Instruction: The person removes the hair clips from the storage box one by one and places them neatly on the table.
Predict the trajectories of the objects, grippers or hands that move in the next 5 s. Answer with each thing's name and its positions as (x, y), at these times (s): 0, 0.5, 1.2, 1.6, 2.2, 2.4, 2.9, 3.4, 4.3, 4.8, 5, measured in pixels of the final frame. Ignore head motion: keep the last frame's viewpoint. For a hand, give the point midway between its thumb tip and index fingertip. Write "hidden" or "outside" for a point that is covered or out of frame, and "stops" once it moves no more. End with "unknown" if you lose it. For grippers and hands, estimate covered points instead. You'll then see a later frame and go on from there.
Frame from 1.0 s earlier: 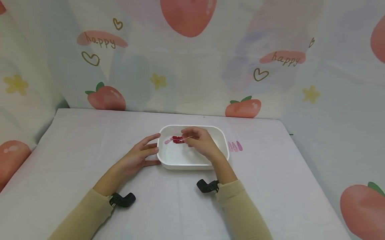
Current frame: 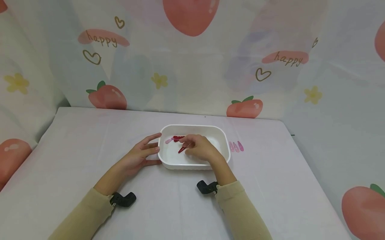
red hair clip: (182, 149) (185, 150) (185, 138) (191, 137) (200, 134) (205, 133) (213, 132) (236, 135) (244, 138) stops
right hand: (190, 147) (189, 153) (191, 139) (198, 131) (206, 128) (210, 127) (219, 127) (240, 128) (248, 132) (251, 133) (251, 135)

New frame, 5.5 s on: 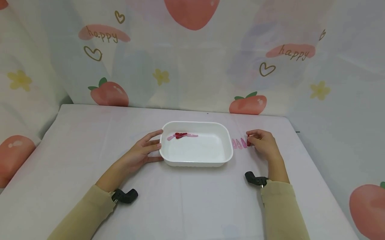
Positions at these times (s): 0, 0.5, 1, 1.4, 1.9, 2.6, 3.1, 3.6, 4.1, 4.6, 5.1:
right hand: (254, 135) (254, 135) (246, 124) (229, 121) (211, 113) (200, 127) (198, 134) (201, 143) (201, 132) (202, 129) (203, 127)

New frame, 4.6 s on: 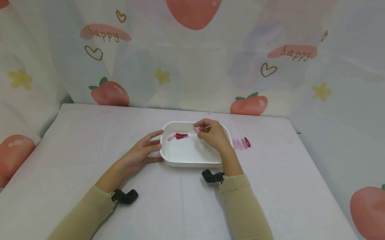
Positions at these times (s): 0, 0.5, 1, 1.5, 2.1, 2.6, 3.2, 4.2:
light pink hair clip: (197, 131) (198, 129) (198, 130) (200, 135) (199, 124) (198, 125) (211, 123) (242, 127)
right hand: (203, 130) (204, 128) (204, 130) (205, 129) (205, 123) (206, 117) (219, 114) (249, 120)

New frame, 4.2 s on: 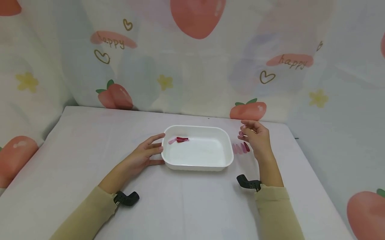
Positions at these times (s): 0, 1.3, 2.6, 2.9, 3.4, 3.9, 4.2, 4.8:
light pink hair clip: (242, 131) (250, 131) (252, 142) (251, 144) stops
right hand: (248, 125) (257, 127) (258, 139) (258, 140) (258, 142) (253, 132) (236, 125) (203, 123)

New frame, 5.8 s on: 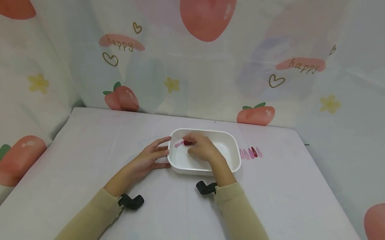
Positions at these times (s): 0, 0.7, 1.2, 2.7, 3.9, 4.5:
red hair clip: (188, 143) (191, 145) (190, 143) (196, 130) (230, 134) (245, 131)
right hand: (193, 144) (195, 146) (195, 137) (200, 129) (233, 132) (248, 127)

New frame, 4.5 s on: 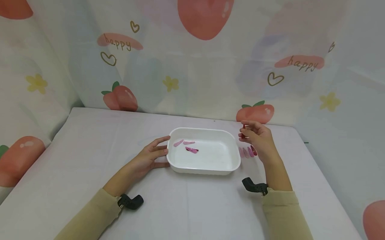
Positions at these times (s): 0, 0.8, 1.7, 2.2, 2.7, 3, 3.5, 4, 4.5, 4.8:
red hair clip: (244, 129) (256, 133) (268, 141) (265, 149) stops
right hand: (247, 126) (261, 127) (272, 135) (270, 144) (269, 144) (266, 137) (248, 127) (222, 120) (209, 123) (202, 129)

